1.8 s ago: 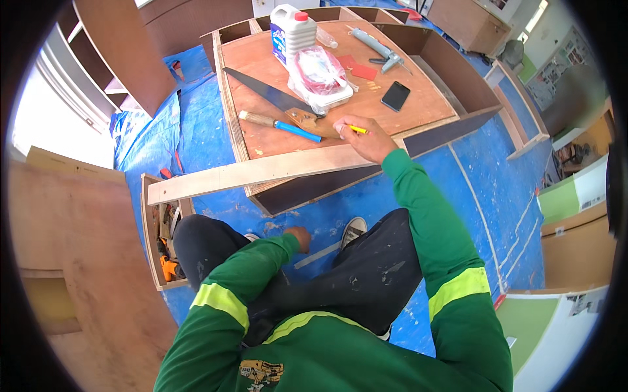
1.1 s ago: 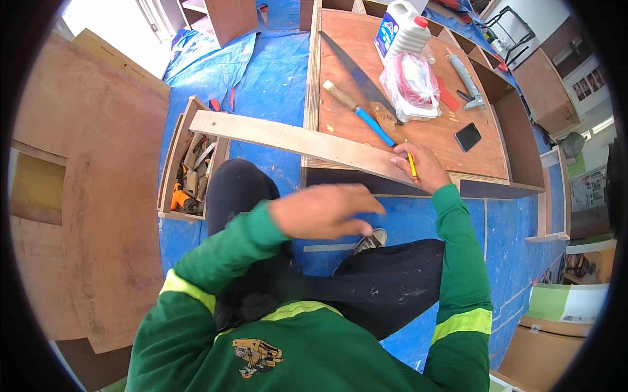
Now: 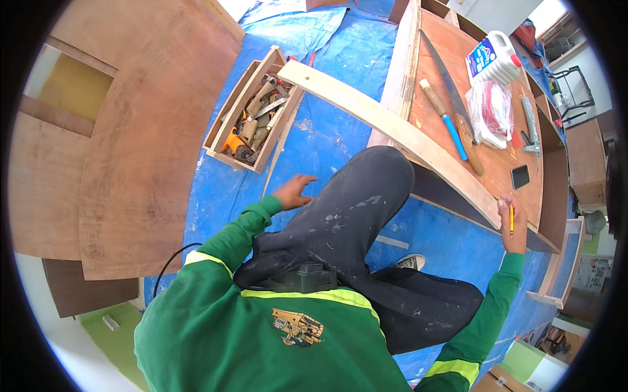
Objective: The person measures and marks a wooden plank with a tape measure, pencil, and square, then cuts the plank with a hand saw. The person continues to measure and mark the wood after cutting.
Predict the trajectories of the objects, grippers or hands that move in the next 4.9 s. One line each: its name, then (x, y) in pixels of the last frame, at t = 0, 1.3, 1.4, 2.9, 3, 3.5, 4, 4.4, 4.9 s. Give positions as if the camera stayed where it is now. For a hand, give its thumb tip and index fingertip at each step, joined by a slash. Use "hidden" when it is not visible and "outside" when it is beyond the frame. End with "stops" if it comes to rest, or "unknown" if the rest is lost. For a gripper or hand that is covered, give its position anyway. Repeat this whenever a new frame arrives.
yellow pencil: (511, 219) (493, 273) (494, 275) (515, 259) (526, 266) (538, 264) (497, 251) (486, 246) (479, 219)
metal try square: (272, 107) (263, 99) (268, 103) (524, 236) (535, 239) (547, 228) (513, 223) (500, 223) (495, 202)
long pale wooden plank: (404, 133) (413, 153) (413, 153) (413, 153) (426, 154) (431, 153) (440, 158) (435, 158) (443, 162)
left hand: (314, 195)/(313, 179) (259, 115)/(256, 109) (257, 114)/(254, 108) (491, 191)/(507, 175) (461, 181)/(477, 149) (439, 173)/(459, 152) (466, 199)/(487, 185) (464, 200)/(482, 181) (459, 211)/(483, 193)
right hand: (500, 204)/(500, 200) (491, 260)/(492, 259) (491, 257)/(492, 256) (511, 249)/(506, 251) (523, 252)/(516, 253) (532, 246)/(525, 246) (498, 233)/(499, 234) (485, 229)/(483, 230) (477, 205)/(469, 206)

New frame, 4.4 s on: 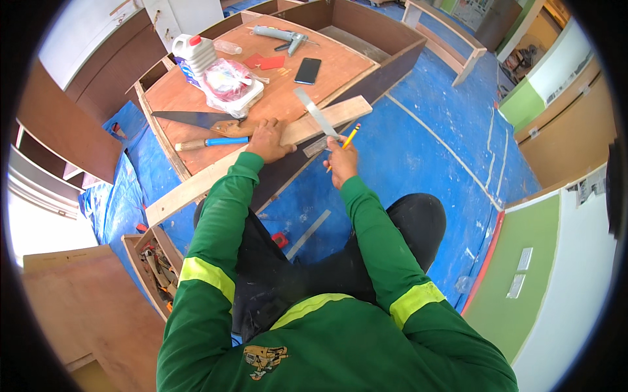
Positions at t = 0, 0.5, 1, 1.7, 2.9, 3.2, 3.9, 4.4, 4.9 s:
yellow pencil: (348, 139) (320, 138) (311, 138) (314, 138) (321, 120) (322, 135) (325, 131) (310, 98) (288, 88)
metal try square: (322, 122) (303, 120) (304, 123) (303, 122) (297, 123) (293, 125) (300, 120) (297, 86) (273, 88)
left hand: (292, 148)/(285, 121) (296, 161)/(293, 126) (293, 156)/(293, 131) (293, 155)/(293, 129) (299, 153)/(298, 130) (298, 153)/(295, 130) (295, 159)/(283, 126) (279, 168)/(279, 146) (277, 166)/(276, 145)
right hand: (328, 136)/(331, 137) (300, 138)/(300, 145) (295, 144)/(293, 150) (297, 142)/(295, 148) (308, 119)/(306, 123) (316, 145)/(328, 153) (312, 138)/(315, 145) (297, 102)/(299, 110) (282, 98)/(294, 96)

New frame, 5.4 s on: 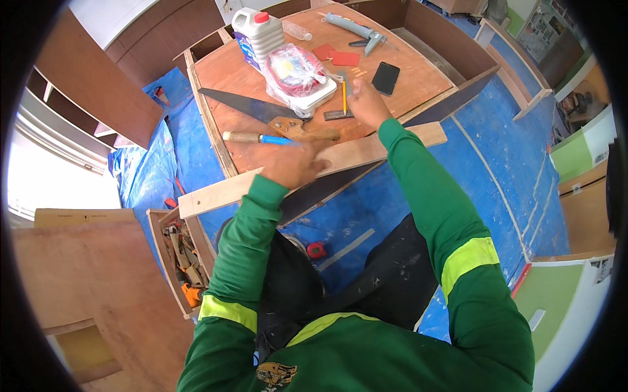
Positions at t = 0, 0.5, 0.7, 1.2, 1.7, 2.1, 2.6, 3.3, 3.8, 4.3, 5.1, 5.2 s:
long pale wooden plank: (319, 162) (309, 163) (309, 162) (305, 167) (318, 159) (298, 159) (230, 153) (164, 293) (194, 248) (211, 226) (226, 213) (228, 212)
hand saw with wooden handle: (267, 114) (263, 112) (263, 113) (261, 85) (424, 51) (515, 115) (526, 110) (244, 135) (216, 177) (243, 220) (245, 230) (248, 227)
left hand: (329, 165)/(330, 143) (302, 158)/(300, 140) (308, 170)/(306, 145) (324, 178)/(309, 136) (319, 178)/(320, 142) (319, 175)/(324, 147) (257, 160)/(260, 128) (180, 299)/(153, 282) (198, 271)/(189, 241) (220, 251)/(206, 218) (238, 240)/(218, 215) (244, 233)/(218, 207)
right hand: (348, 94)/(353, 86) (304, 144)/(306, 122) (304, 142)/(305, 125) (298, 103)/(307, 90) (454, 100)/(450, 99) (516, 172)/(508, 174) (519, 166)/(509, 174) (326, 212)/(322, 197) (288, 232)/(290, 211) (300, 261)/(299, 239) stops

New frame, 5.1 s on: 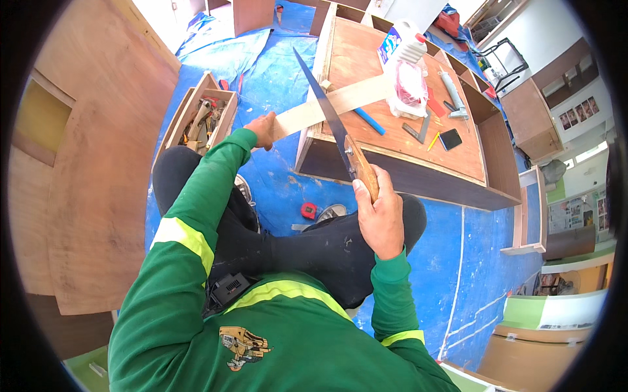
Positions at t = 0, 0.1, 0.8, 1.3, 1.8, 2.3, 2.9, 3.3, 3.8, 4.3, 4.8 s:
long pale wooden plank: (280, 125) (283, 125) (295, 126) (290, 124) (290, 126) (285, 129) (287, 128) (282, 126) stops
hand saw with wooden handle: (339, 129) (341, 130) (327, 138) (326, 141) (344, 191) (327, 153) (337, 182) (311, 117) (309, 107) (346, 185) (309, 105)
left hand: (269, 151)/(271, 121) (280, 150)/(277, 117) (314, 117)/(305, 108) (310, 118)/(307, 104) (312, 119)/(312, 102) (314, 118)/(314, 104) (316, 115)/(315, 101) (314, 116)/(311, 100) (320, 124)/(305, 101) stops
right hand: (358, 182)/(367, 169) (359, 181)/(368, 168) (334, 196)/(350, 175) (343, 207)/(357, 184) (359, 274)/(376, 245) (347, 218)/(356, 192) (350, 258)/(364, 227) (320, 151)/(328, 133) (320, 137)/(331, 123) (363, 261)/(376, 233) (317, 136)/(327, 120)

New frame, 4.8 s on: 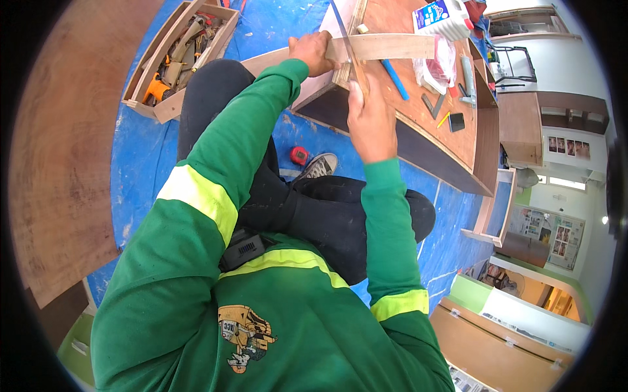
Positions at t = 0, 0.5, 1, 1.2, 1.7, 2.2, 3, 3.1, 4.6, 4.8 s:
long pale wooden plank: (292, 57) (293, 60) (292, 60) (292, 61) (290, 59) (295, 62) (301, 48) (299, 47) (292, 34) (291, 35)
hand saw with wooden handle: (350, 51) (361, 101) (358, 98) (374, 149) (347, 53) (360, 74) (409, 139) (409, 136) (379, 144) (378, 73)
left hand: (337, 69)/(326, 42) (338, 69)/(328, 46) (339, 67)/(328, 43) (339, 67)/(328, 46) (336, 65)/(326, 43) (341, 68)/(332, 45) (354, 63)/(351, 36) (357, 61)/(355, 33) (332, 49)/(329, 27) (334, 52)/(331, 29)
right hand: (352, 89)/(365, 74) (372, 171)/(383, 147) (364, 168)/(377, 145) (381, 233)/(395, 208) (359, 104)/(366, 90) (372, 129)/(379, 111) (432, 223)/(429, 203) (432, 223)/(428, 204) (378, 225)/(398, 200) (380, 134)/(392, 119)

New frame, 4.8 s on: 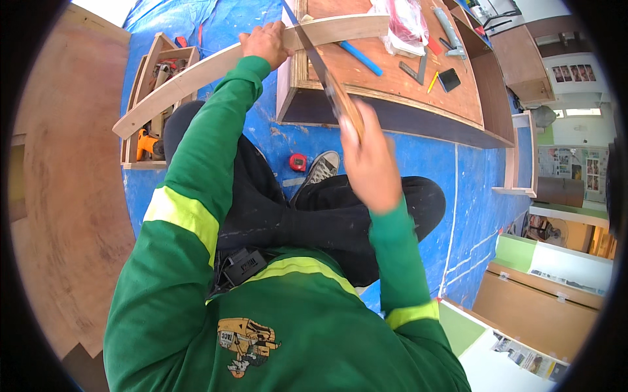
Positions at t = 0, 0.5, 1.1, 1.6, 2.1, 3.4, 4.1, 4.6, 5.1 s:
hand saw with wooden handle: (318, 64) (347, 141) (318, 90) (295, 20) (319, 94) (341, 139) (337, 131) (297, 54) (293, 19)
right hand: (343, 127)/(352, 105) (370, 224)/(384, 194) (342, 158)/(353, 132) (307, 62)/(317, 47) (342, 158)/(352, 134) (360, 221)/(369, 196) (358, 209)/(368, 185) (320, 106)/(327, 88) (313, 68)/(320, 57)

